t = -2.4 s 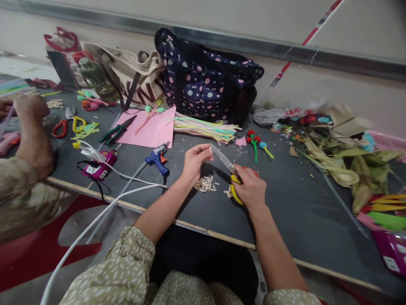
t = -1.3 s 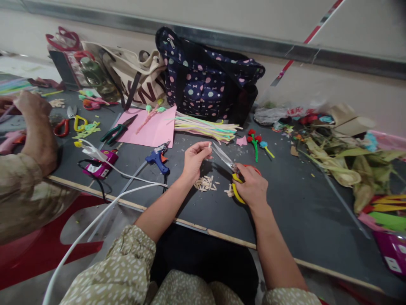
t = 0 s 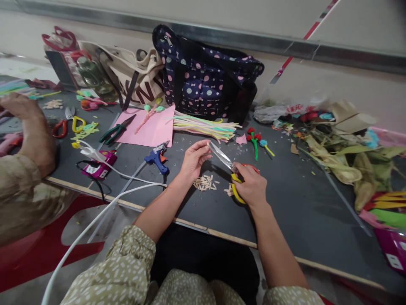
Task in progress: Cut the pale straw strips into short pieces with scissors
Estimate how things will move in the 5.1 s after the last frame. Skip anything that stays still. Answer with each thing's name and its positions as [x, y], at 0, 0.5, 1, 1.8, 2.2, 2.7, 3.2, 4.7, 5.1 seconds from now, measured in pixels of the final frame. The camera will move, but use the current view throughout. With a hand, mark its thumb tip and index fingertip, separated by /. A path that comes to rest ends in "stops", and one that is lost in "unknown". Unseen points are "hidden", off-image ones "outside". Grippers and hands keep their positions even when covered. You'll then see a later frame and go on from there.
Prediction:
yellow and red handled scissors: [233, 169] [233, 170] [233, 169] [234, 170] [241, 167] [236, 167] [235, 168] stops

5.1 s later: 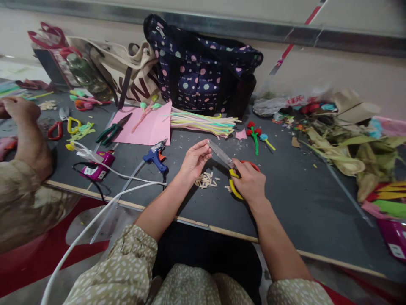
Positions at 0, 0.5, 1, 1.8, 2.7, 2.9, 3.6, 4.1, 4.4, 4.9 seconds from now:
yellow and red handled scissors: [232, 165] [231, 165] [243, 160] [246, 158] [247, 158] [247, 159] [240, 163] [236, 163] [234, 163] [232, 163]
short pale straw piece: hidden hidden hidden hidden hidden [237, 166] [215, 145] [211, 141] stops
left hand: [209, 146]/[208, 142] [209, 146]/[207, 142] [209, 145]/[209, 141] [213, 179]/[217, 177] [232, 181]/[236, 180] [236, 169]/[234, 169] [218, 145]/[217, 146] [214, 142]/[213, 142] stops
right hand: [236, 169]/[233, 160] [236, 171]/[232, 161] [244, 168]/[244, 161] [245, 166]/[245, 159] [246, 165]/[245, 157] [246, 165]/[246, 157] [240, 167]/[240, 156] [236, 170]/[236, 157] stops

